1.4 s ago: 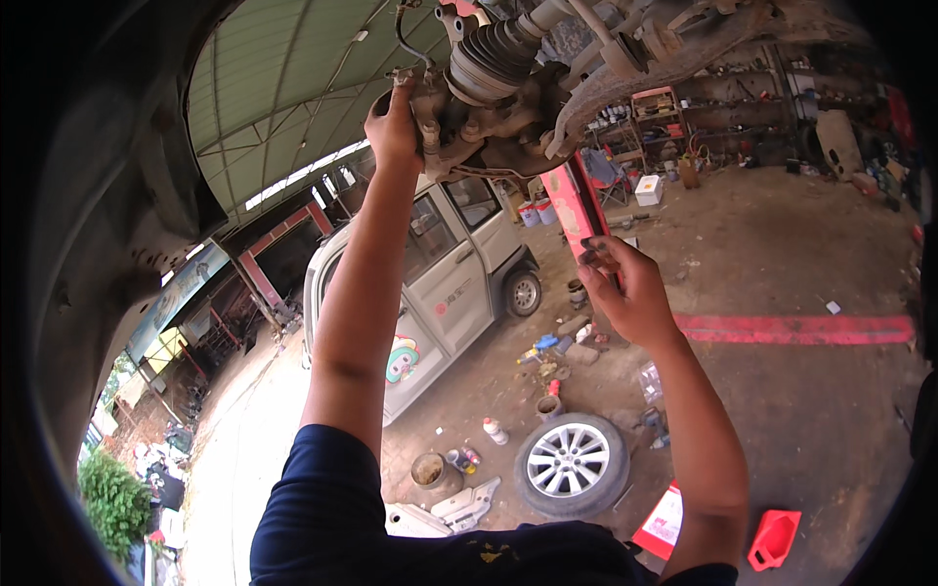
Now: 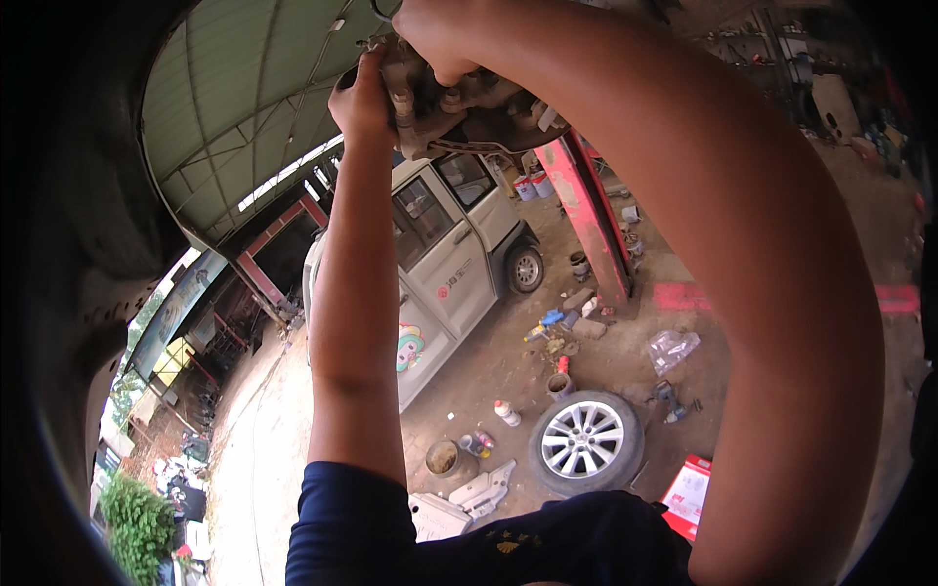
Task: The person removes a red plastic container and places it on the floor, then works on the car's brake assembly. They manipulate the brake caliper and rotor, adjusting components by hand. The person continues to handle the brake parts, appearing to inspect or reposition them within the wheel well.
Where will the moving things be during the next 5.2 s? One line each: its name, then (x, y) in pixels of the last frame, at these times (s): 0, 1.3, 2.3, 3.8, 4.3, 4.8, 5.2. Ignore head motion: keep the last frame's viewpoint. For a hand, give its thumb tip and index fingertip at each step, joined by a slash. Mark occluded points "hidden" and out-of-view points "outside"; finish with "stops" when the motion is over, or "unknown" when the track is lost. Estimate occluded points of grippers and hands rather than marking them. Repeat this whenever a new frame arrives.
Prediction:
brake rotor, caliper and steering knuckle assembly: (447, 105) hidden (607, 87) (509, 149) (509, 148) (583, 144) (687, 181)
left hand: (375, 53)/(375, 59) (419, 229)/(429, 214) (567, 27)/(598, 26) (529, 4)/(551, 19) (540, 9)/(557, 18) (559, 13)/(572, 29) (561, 9)/(576, 17)

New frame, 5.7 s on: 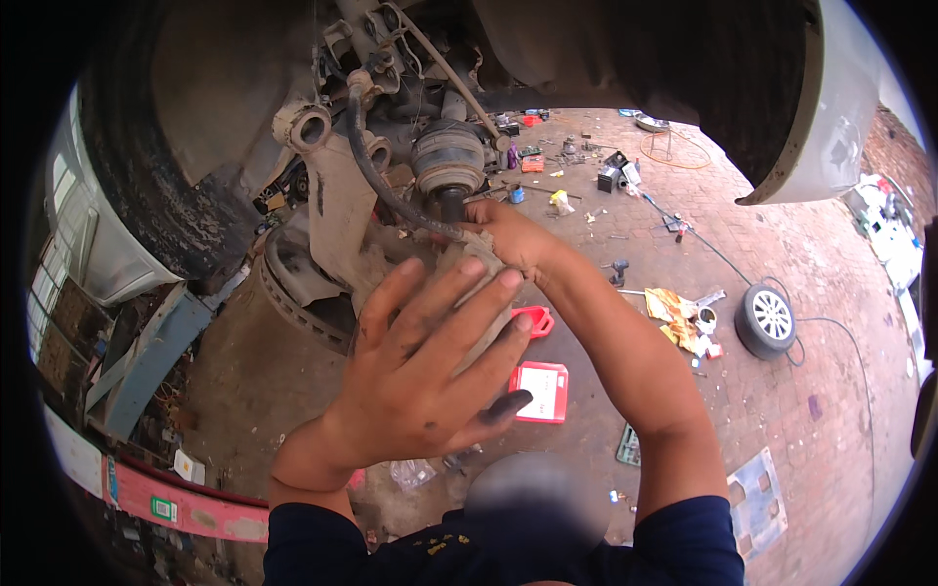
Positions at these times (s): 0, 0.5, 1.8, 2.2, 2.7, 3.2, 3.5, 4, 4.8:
brake rotor, caliper and steering knuckle assembly: (378, 252) (363, 266) (396, 291) (396, 291) (394, 284) (385, 282) (347, 290) (395, 291) (352, 266)
black rubber brake hose: (371, 173) (371, 173) (371, 173) (371, 173) (371, 173) (371, 173) (371, 173) (371, 173) (391, 165)
left hand: (521, 414)/(506, 339) (458, 371)/(485, 305) (407, 256)/(366, 153) (225, 202)/(266, 179) (247, 228)/(294, 227) (248, 232)/(287, 228) (303, 205)/(312, 132) (438, 342)/(409, 219) (457, 320)/(422, 208)
right hand: (440, 231)/(431, 236) (439, 232)/(435, 240) (453, 190)/(479, 218) (536, 202)/(523, 210) (416, 401)/(409, 340) (423, 416)/(411, 349) (497, 308)/(505, 256) (439, 182)/(439, 139) (318, 113)/(383, 117)

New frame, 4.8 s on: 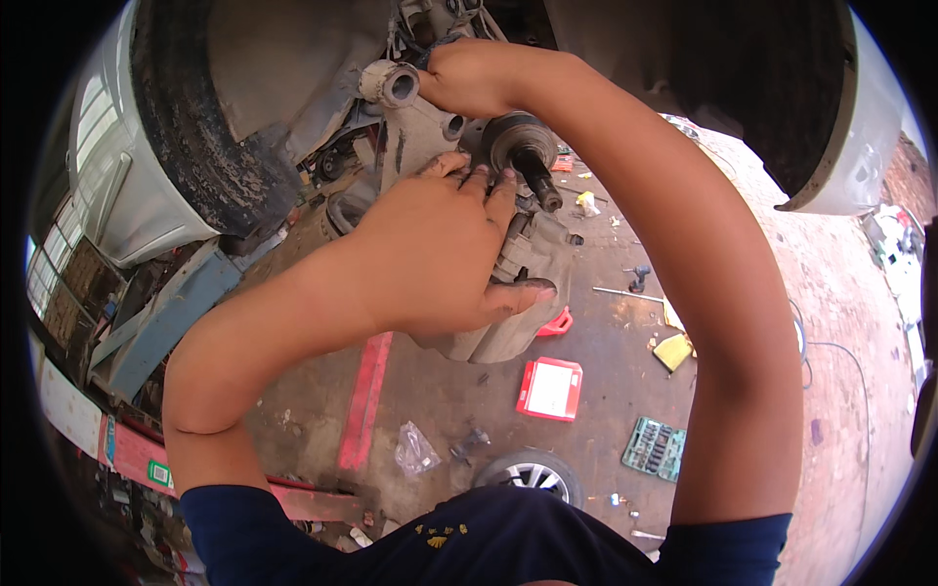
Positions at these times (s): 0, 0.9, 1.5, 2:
CV axle shaft with rubber boot: (520, 144) (521, 143) (500, 123) (488, 126)
black rubber brake hose: (472, 135) (472, 192) stops
left hand: (525, 289)/(499, 180) (530, 312)/(487, 246) (517, 320)/(484, 262) (518, 315)/(475, 280)
right hand: (400, 76)/(458, 92) (537, 179)/(562, 204) (502, 145)/(512, 174) (472, 165)/(488, 190)

